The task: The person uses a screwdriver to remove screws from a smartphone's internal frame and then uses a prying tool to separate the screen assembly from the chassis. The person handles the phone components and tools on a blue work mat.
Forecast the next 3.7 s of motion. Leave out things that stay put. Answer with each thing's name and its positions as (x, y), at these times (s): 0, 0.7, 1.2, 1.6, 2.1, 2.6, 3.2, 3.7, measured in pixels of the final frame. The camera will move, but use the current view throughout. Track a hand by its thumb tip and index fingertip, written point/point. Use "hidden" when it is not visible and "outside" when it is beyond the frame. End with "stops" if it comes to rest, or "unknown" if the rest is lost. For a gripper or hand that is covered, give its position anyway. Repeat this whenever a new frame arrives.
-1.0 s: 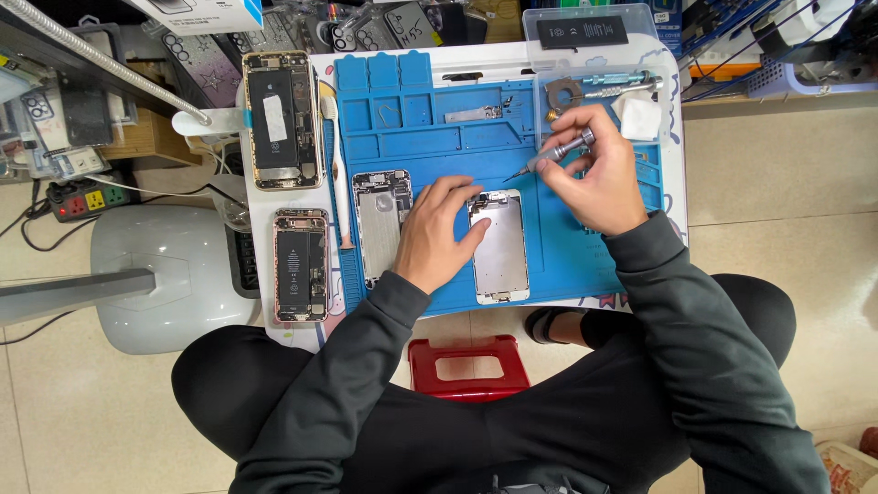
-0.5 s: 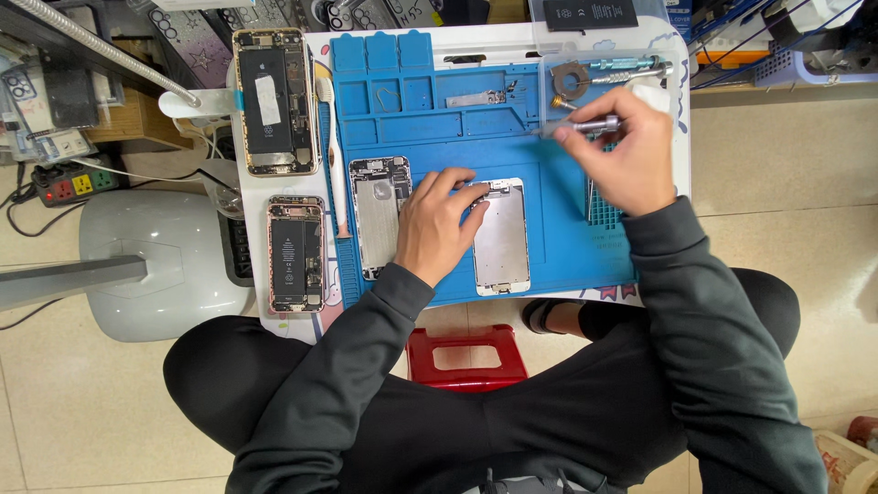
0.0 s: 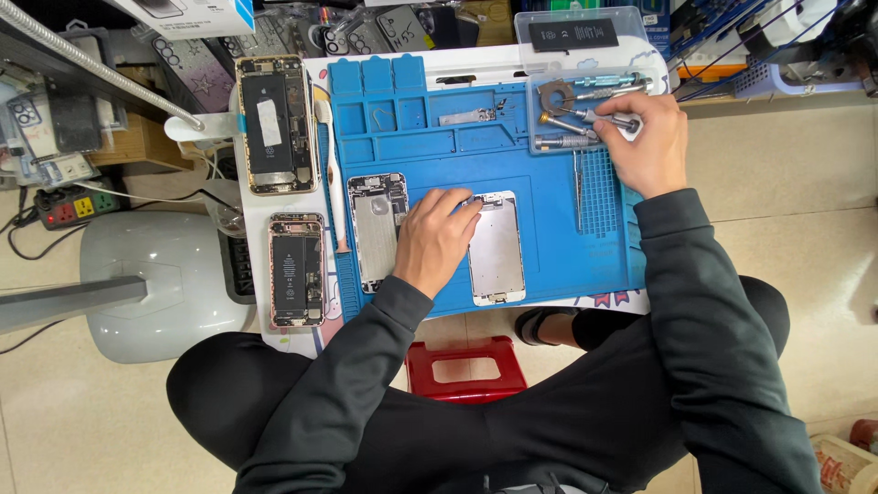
metal tweezers: (578, 192) (555, 201) (538, 171) (518, 182) (515, 186) (515, 186) (510, 186) (507, 188)
right hand: (600, 121)/(599, 112) (559, 175)/(547, 168) (513, 176)/(506, 174) (502, 186)/(498, 185) stops

